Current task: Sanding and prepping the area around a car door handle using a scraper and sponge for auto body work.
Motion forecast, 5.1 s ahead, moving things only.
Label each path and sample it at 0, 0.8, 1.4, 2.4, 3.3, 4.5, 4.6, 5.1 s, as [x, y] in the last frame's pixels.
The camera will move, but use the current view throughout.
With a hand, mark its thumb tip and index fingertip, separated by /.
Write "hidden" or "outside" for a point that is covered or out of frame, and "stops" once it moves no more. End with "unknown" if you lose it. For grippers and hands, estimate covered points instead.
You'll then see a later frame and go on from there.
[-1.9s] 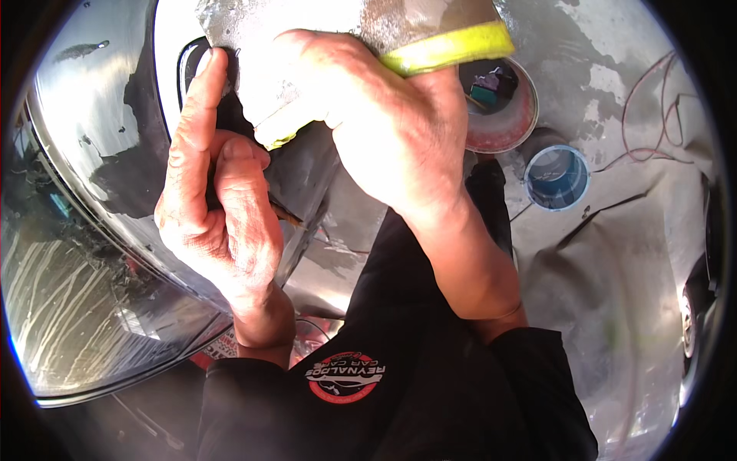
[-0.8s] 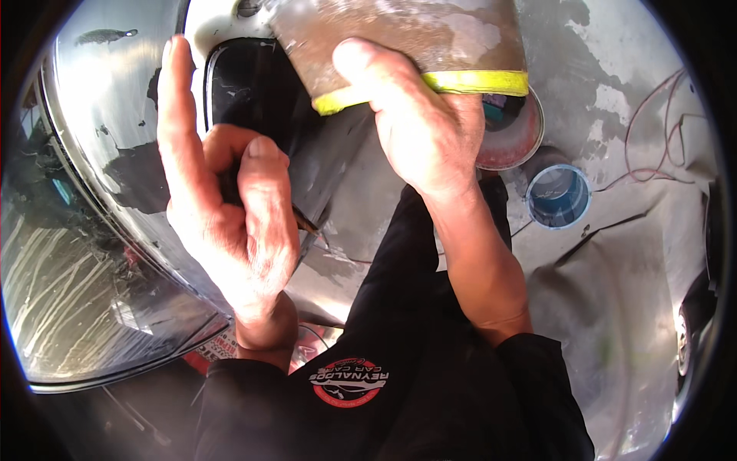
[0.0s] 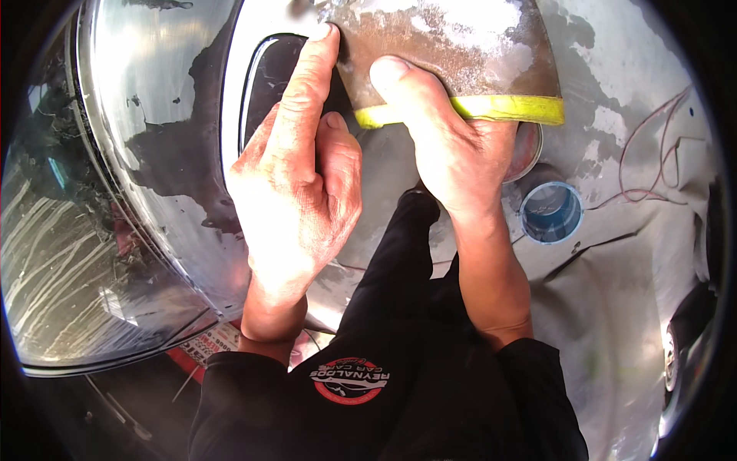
metal scraper with yellow edge: [447, 48] [314, 157] [298, 122] [284, 156] [259, 152] [275, 162] [393, 127] [479, 52]
dark folded sandpaper pad: hidden hidden hidden [322, 259] [296, 262] [259, 249] [276, 228] hidden
left hand: [313, 118]/[319, 38] [237, 194]/[243, 133] [298, 172]/[288, 134] [290, 222]/[286, 185] [247, 222]/[228, 157] [244, 275]/[266, 135] [284, 236]/[268, 135] [345, 105]/[326, 49]
right hand: [385, 72]/[379, 41] [310, 148]/[305, 82] [300, 123]/[339, 41] [303, 147]/[270, 126] [269, 167]/[257, 108] [263, 158]/[290, 81] [334, 103]/[325, 59] [415, 55]/[402, 40]

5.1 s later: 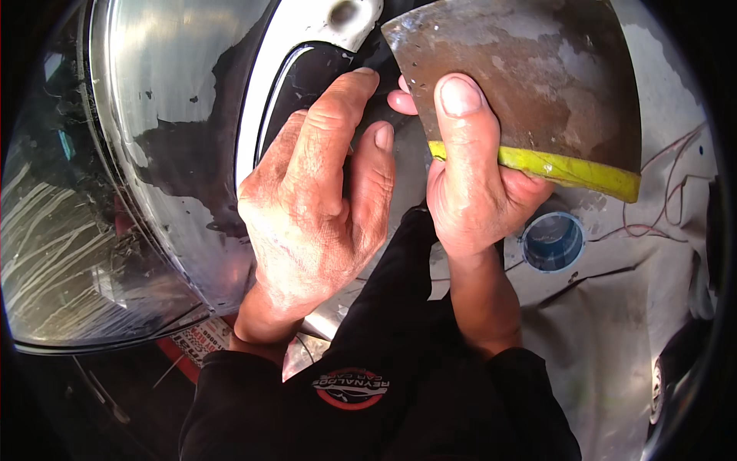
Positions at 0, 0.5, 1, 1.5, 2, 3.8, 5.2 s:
metal scraper with yellow edge: [521, 92] [511, 61] [519, 58] [518, 52] [509, 59] [528, 74] [324, 183]
left hand: [374, 125]/[362, 62] [362, 126]/[372, 57] [364, 131]/[378, 61] [365, 136]/[382, 63] [373, 133]/[381, 55] [383, 136]/[380, 40] [397, 146]/[386, 50]
right hand: [455, 85]/[444, 67] [427, 52]/[414, 49] [430, 53]/[413, 45] [427, 55]/[417, 42] [402, 55]/[395, 56] [436, 60]/[437, 51] [345, 147]/[324, 80]

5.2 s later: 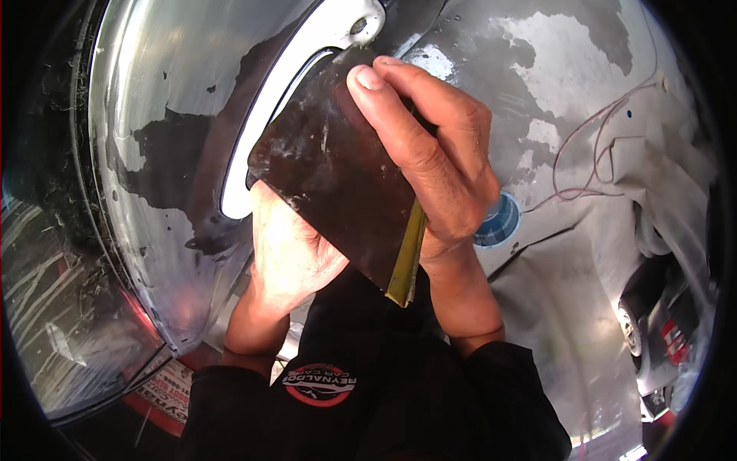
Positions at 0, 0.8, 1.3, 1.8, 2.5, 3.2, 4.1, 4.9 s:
metal scraper with yellow edge: [340, 173] [337, 182] [462, 124] [469, 112] [479, 106] [461, 102] [524, 100] [453, 81]
dark folded sandpaper pad: hidden hidden [317, 195] [341, 184] [354, 189] [355, 176] hidden hidden
left hand: [383, 141]/[380, 59] [365, 157]/[346, 78] [357, 161]/[337, 90] [372, 160]/[362, 81] [391, 162]/[371, 82] [390, 152]/[361, 73] [373, 145]/[315, 66] [346, 135]/[350, 79]
right hand: [350, 142]/[350, 80] [340, 145]/[341, 112] [386, 116]/[386, 97] [400, 95]/[394, 81] [409, 105]/[414, 89] [402, 86]/[393, 54] [467, 104]/[460, 91] [408, 91]/[411, 61]

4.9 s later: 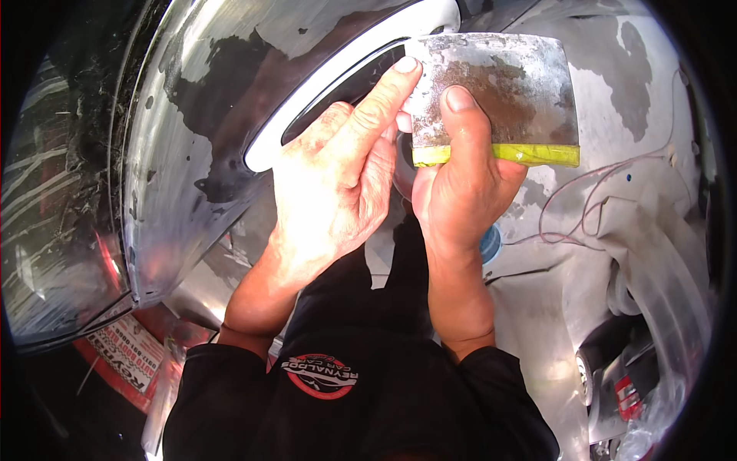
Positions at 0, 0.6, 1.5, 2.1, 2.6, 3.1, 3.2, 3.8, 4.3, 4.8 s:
metal scraper with yellow edge: [493, 99] [479, 112] [465, 122] [413, 151] [390, 166] [403, 167] [399, 170] [385, 179] [394, 179] [382, 188]
left hand: [386, 118]/[406, 71] [365, 128]/[388, 76] [349, 148]/[371, 83] [313, 169]/[321, 121] [305, 181]/[310, 138] [309, 174]/[315, 130] [305, 175]/[312, 134] [301, 177]/[305, 141] [303, 173]/[307, 138] [298, 178]/[303, 145]
right hand: [453, 96]/[462, 72] [429, 102]/[438, 83] [412, 116]/[427, 89] [356, 151]/[354, 135] [340, 167]/[338, 149] [344, 163]/[342, 142] [339, 168]/[335, 148] [335, 177]/[320, 163] [335, 172]/[322, 148] [329, 176]/[316, 157]

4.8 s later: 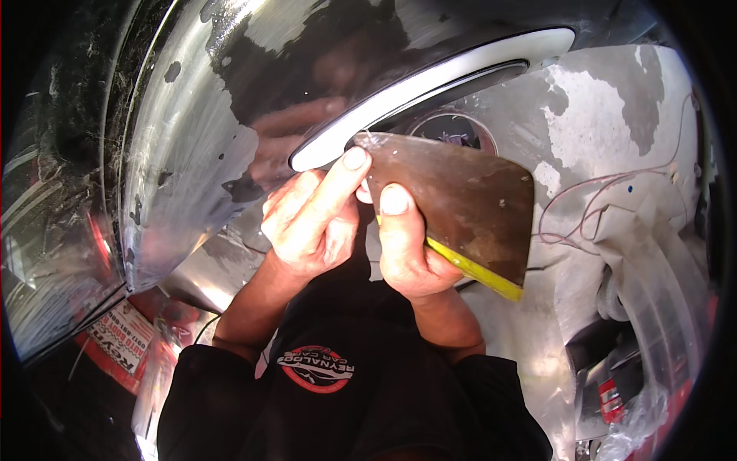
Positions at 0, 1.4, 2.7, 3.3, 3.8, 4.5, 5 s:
metal scraper with yellow edge: [451, 207] [539, 209] [415, 223] [392, 238] [366, 243] [360, 248] [361, 252]
left hand: [338, 178]/[360, 146] [388, 183]/[436, 130] [325, 208]/[336, 158] [320, 207]/[329, 157] [316, 211]/[318, 171] stops
right hand: [391, 186]/[378, 163] [483, 180]/[498, 140] [354, 207]/[360, 156] [341, 206]/[336, 165] [328, 209]/[331, 178] [332, 210]/[329, 182] [328, 216]/[330, 200]

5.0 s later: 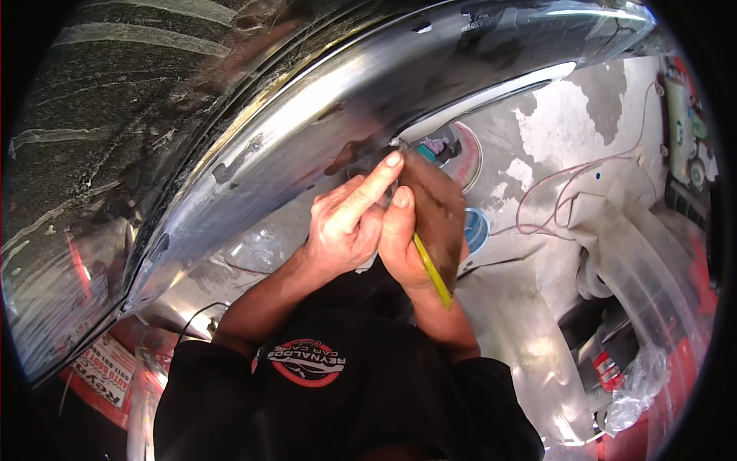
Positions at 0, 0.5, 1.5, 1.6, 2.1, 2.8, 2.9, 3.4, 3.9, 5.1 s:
metal scraper with yellow edge: [433, 217] [413, 217] [413, 220] [413, 220] [421, 215] [424, 216] [415, 218] [415, 219] [411, 221] [451, 189]
left hand: [375, 194]/[394, 154] [371, 194]/[384, 154] [385, 190]/[386, 145] [384, 189]/[385, 145] [384, 185]/[389, 145] [375, 188]/[390, 147] [374, 188]/[388, 148] [367, 191]/[387, 152] [366, 193]/[388, 154] [374, 215]/[384, 189]
right hand: [406, 186]/[399, 176] [400, 189]/[398, 175] [395, 191]/[391, 165] [396, 192]/[392, 165] [393, 184]/[389, 164] [386, 184]/[403, 147] [383, 185]/[404, 152] [395, 188]/[400, 168] [396, 189]/[405, 166] [441, 199]/[449, 193]

